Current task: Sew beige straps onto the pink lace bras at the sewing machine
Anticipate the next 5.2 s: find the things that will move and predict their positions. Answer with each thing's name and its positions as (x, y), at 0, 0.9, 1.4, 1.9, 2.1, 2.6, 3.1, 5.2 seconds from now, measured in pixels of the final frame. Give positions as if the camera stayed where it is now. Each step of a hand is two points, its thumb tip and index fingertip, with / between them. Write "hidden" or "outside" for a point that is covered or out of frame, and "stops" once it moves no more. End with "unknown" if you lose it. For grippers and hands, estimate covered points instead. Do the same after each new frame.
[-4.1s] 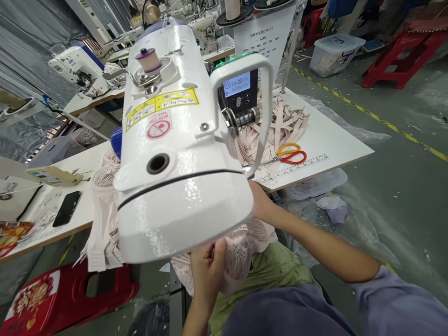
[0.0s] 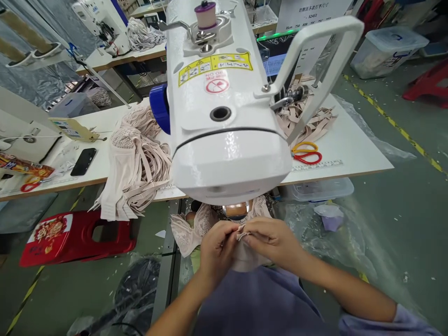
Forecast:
pink lace bra: (238, 243) (243, 239) (243, 241) (240, 231) (238, 231) (238, 230) (249, 232) (217, 241)
left hand: (236, 230)/(243, 232) (241, 228)/(248, 229) (240, 226)/(240, 234) (219, 220)/(232, 212) (223, 218)/(231, 211) (223, 217)/(234, 211) (232, 217)/(238, 208) (204, 228)/(199, 235)
right hand: (245, 236)/(239, 239) (252, 233)/(249, 240) (248, 224)/(245, 229) (243, 205)/(256, 215) (239, 210)/(239, 207) (248, 213)/(249, 195) (245, 197)/(233, 190) (223, 226)/(206, 221)

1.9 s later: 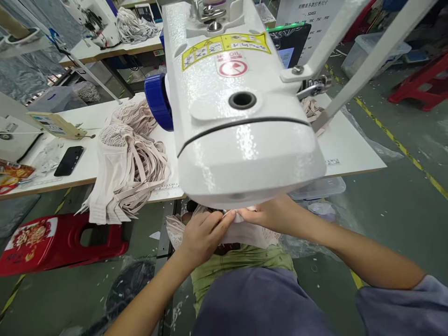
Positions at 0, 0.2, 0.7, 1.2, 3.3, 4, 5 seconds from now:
pink lace bra: (242, 233) (240, 233) (240, 232) (251, 234) (216, 244) (225, 244) (236, 242)
red and yellow scissors: (308, 155) (308, 155) (308, 155) (308, 155) (308, 155) (308, 155) (313, 215)
left hand: (219, 222)/(233, 213) (223, 220)/(232, 212) (223, 219)/(235, 212) (232, 218)/(238, 209) (203, 231)/(197, 238) (219, 231)/(226, 231) (223, 225)/(228, 232)
right hand: (244, 206)/(259, 216) (239, 211)/(239, 208) (250, 214)/(250, 195) (246, 197)/(233, 191) (223, 229)/(204, 224) (226, 228)/(221, 221) (308, 214)/(301, 199)

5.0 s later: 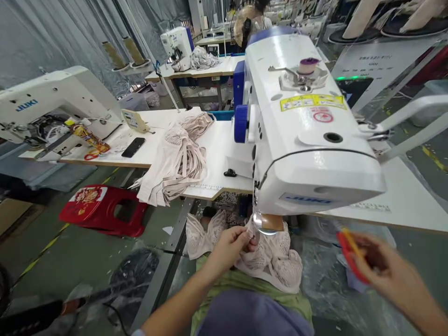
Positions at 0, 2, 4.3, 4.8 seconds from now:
pink lace bra: (262, 252) (272, 251) (262, 233) (274, 240)
left hand: (253, 231)/(255, 241) (247, 232)/(253, 232) (259, 223)/(261, 222) (265, 223)/(268, 223)

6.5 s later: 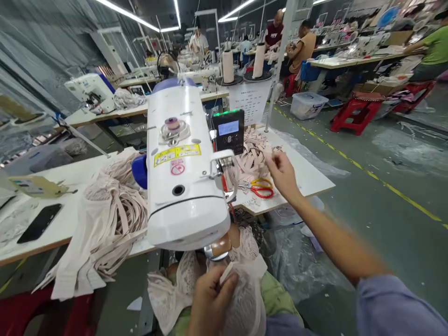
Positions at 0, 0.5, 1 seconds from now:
pink lace bra: (238, 285) outside (241, 326)
beige strap: (268, 153) (256, 267) (239, 271)
left hand: (236, 274)/(237, 289) (260, 311)/(255, 333) (243, 283)/(240, 306)
right hand: (261, 163)/(262, 168) (257, 243)/(261, 247) (238, 264)/(234, 270)

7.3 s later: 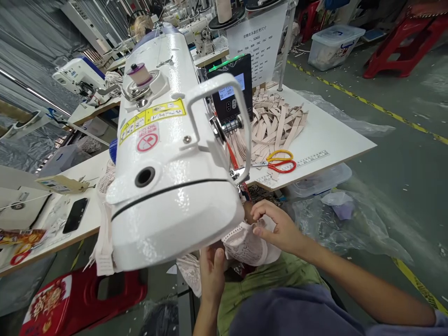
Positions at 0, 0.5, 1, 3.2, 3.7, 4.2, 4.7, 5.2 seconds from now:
pink lace bra: (246, 245) (245, 241) (231, 287) (261, 235) (232, 255) (230, 257) (222, 263) (229, 261)
beige strap: hidden hidden hidden hidden (251, 244) (238, 252) (241, 257) (240, 256)
left hand: (218, 247)/(212, 230) (216, 248)/(211, 232) (200, 273)/(214, 277) unknown
right hand: (252, 228)/(255, 222) (259, 239)/(252, 218) (260, 283)/(266, 293) (254, 259)/(249, 246) (260, 243)/(257, 245) (244, 252)/(244, 255) (249, 263)/(253, 268) (249, 261)/(253, 268)

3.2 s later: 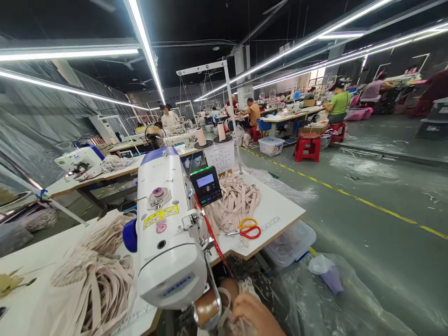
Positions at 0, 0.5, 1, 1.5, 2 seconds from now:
pink lace bra: (234, 313) outside outside outside outside
beige strap: hidden (224, 325) outside stops
right hand: outside/(225, 335) (232, 323)/(231, 328) outside outside outside

